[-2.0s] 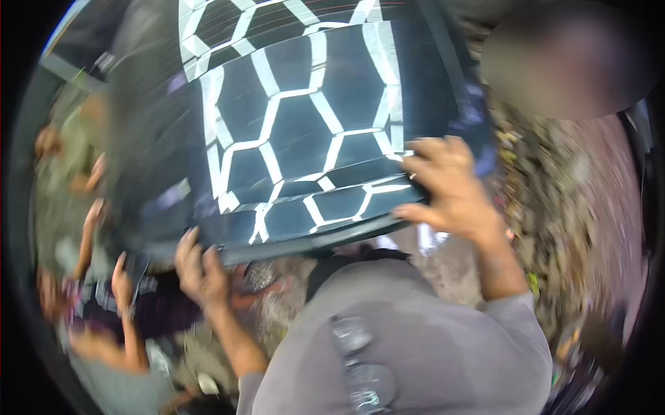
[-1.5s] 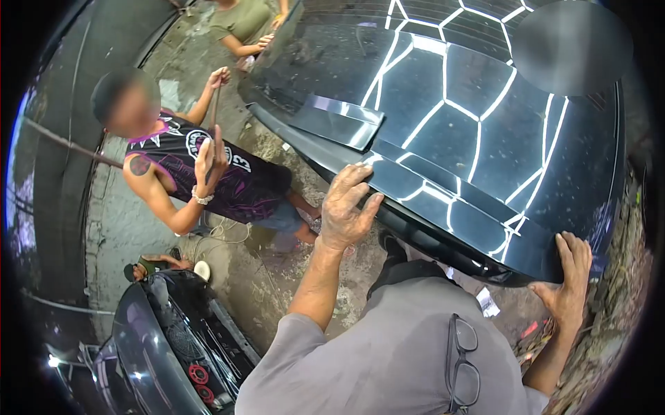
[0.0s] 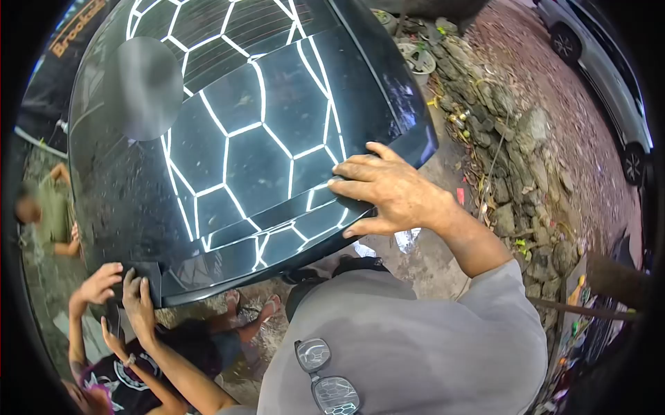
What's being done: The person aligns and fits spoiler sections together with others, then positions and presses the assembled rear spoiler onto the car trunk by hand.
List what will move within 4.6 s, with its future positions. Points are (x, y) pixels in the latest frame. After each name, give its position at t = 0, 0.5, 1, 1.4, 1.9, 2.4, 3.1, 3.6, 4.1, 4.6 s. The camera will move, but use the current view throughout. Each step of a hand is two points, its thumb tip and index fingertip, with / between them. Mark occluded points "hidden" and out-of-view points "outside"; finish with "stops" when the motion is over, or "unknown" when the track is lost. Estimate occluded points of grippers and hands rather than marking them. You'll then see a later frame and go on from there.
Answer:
long glossy black spoiler section: (303, 223) (252, 228) (266, 243) (273, 250) (273, 269) (266, 280) (255, 298) (264, 320) (319, 260) (322, 249)
short glossy black spoiler section: (140, 284) (130, 275) (150, 294) (156, 303) (159, 320) (159, 321) (157, 329) (161, 342) (150, 315) (143, 308)
left hand: (142, 282)/(139, 280) (157, 276)/(140, 269) (169, 295)/(153, 292) (168, 307)/(156, 305) (166, 331)/(159, 332) (173, 339)/(175, 336) (171, 333)/(176, 340) (177, 348)/(183, 360) (163, 330)/(166, 334) (146, 320)/(148, 323)
right hand: (351, 234)/(335, 184) (350, 217)/(334, 157) (371, 247)/(356, 193) (376, 259)/(360, 205) (372, 278)/(355, 225) unknown

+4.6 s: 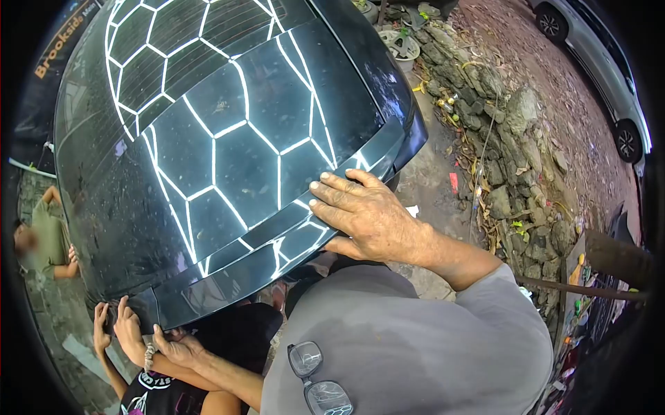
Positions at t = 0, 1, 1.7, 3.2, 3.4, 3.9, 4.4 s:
long glossy black spoiler section: (296, 230) (282, 246) (229, 275) (222, 269) (214, 283) (223, 294) (224, 294)
short glossy black spoiler section: (142, 309) (138, 316) (133, 327) (129, 320) (129, 328) (136, 336) (135, 337)
left hand: (146, 322)/(149, 324) (151, 328)/(154, 332) (154, 328)/(160, 339) (144, 328)/(147, 341) (148, 333)/(152, 344) (156, 340)/(162, 347) (156, 341)/(162, 347)
right hand: (328, 247)/(314, 204) (331, 250)/(314, 211) (335, 238)/(317, 203) (293, 256)/(270, 221) (309, 244)/(282, 212) (318, 253)/(301, 218) (320, 254)/(303, 218)

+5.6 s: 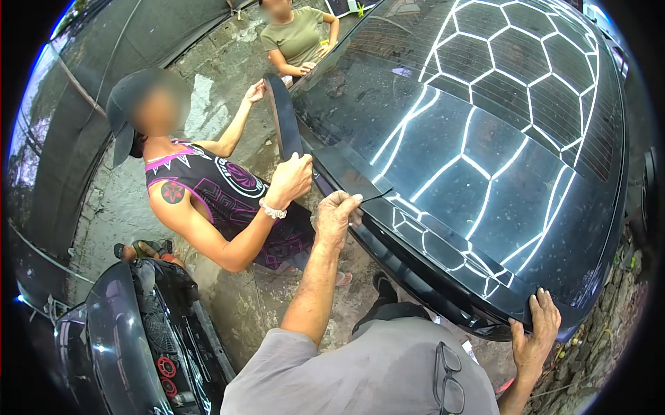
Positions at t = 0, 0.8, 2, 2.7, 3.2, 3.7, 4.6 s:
long glossy black spoiler section: (468, 268) (470, 262) (498, 292) (496, 289) (479, 269) (475, 249) (423, 202)
left hand: (358, 195)/(353, 205) (357, 193)/(354, 208) (428, 264)/(434, 240) (443, 268)/(453, 251) (446, 281)/(439, 253) (321, 201)/(325, 200) (334, 152)/(339, 144)
right hand: (514, 322)/(536, 299) (513, 320)/(537, 297) (511, 322)/(536, 301) (516, 324)/(544, 300) (507, 325)/(544, 290) (511, 317)/(540, 280) (411, 215)/(431, 178)

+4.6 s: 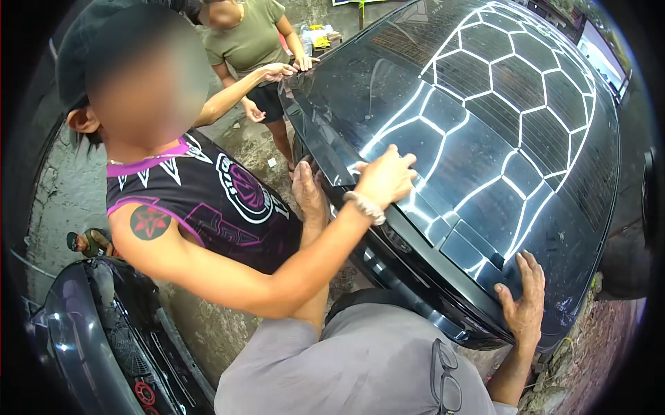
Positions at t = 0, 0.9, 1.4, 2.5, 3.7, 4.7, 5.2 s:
left hand: (376, 179)/(384, 171) (361, 201)/(379, 196) (387, 207)/(379, 206) (356, 219)/(365, 220) (382, 192)/(376, 192) (353, 335)/(343, 331) (364, 325)/(356, 321)
right hand: (499, 288)/(522, 256) (470, 289)/(495, 257) (471, 288)/(496, 258) (474, 287)/(499, 260) (596, 329)/(596, 323) unknown

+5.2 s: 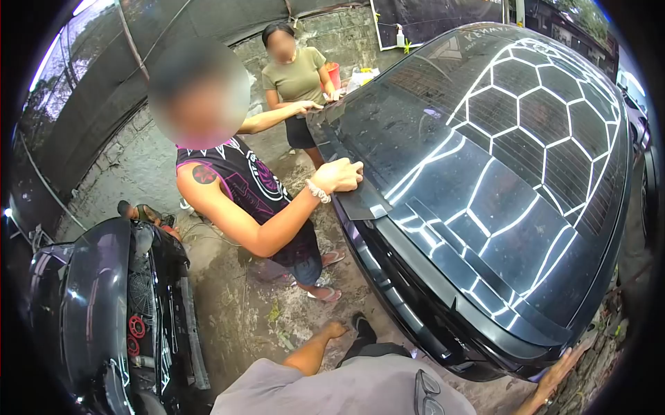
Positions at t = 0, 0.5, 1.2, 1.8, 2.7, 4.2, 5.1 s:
right hand: (571, 352)/(586, 341) (563, 346)/(576, 335) (563, 343)/(576, 332) (571, 330)/(582, 318) (566, 336)/(578, 324) (560, 345)/(572, 333) unknown

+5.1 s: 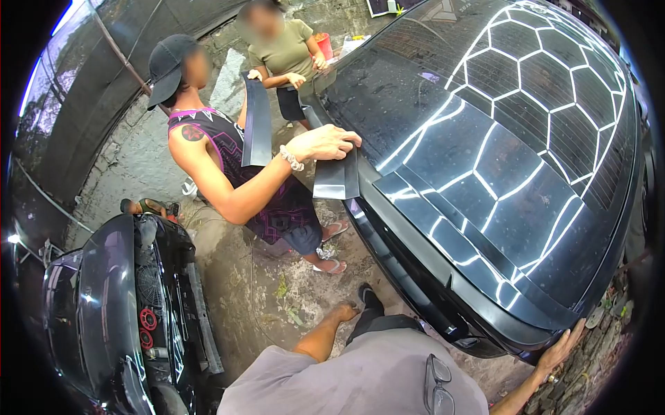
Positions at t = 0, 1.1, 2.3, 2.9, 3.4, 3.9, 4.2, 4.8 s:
long glossy black spoiler section: (470, 247) (470, 247) (468, 257) (529, 220) (564, 201) (545, 213) (526, 223) (504, 212)
dark-framed eyeglasses: (439, 386) (439, 386) (439, 386) (439, 386) (439, 386) outside (440, 407) (385, 265)
left hand: (360, 310)/(355, 305) (352, 296)/(346, 292) (342, 317)/(337, 313) (332, 246)/(333, 251) (338, 409)/(403, 386) outside (401, 414)/(415, 407) (361, 250)/(384, 244)

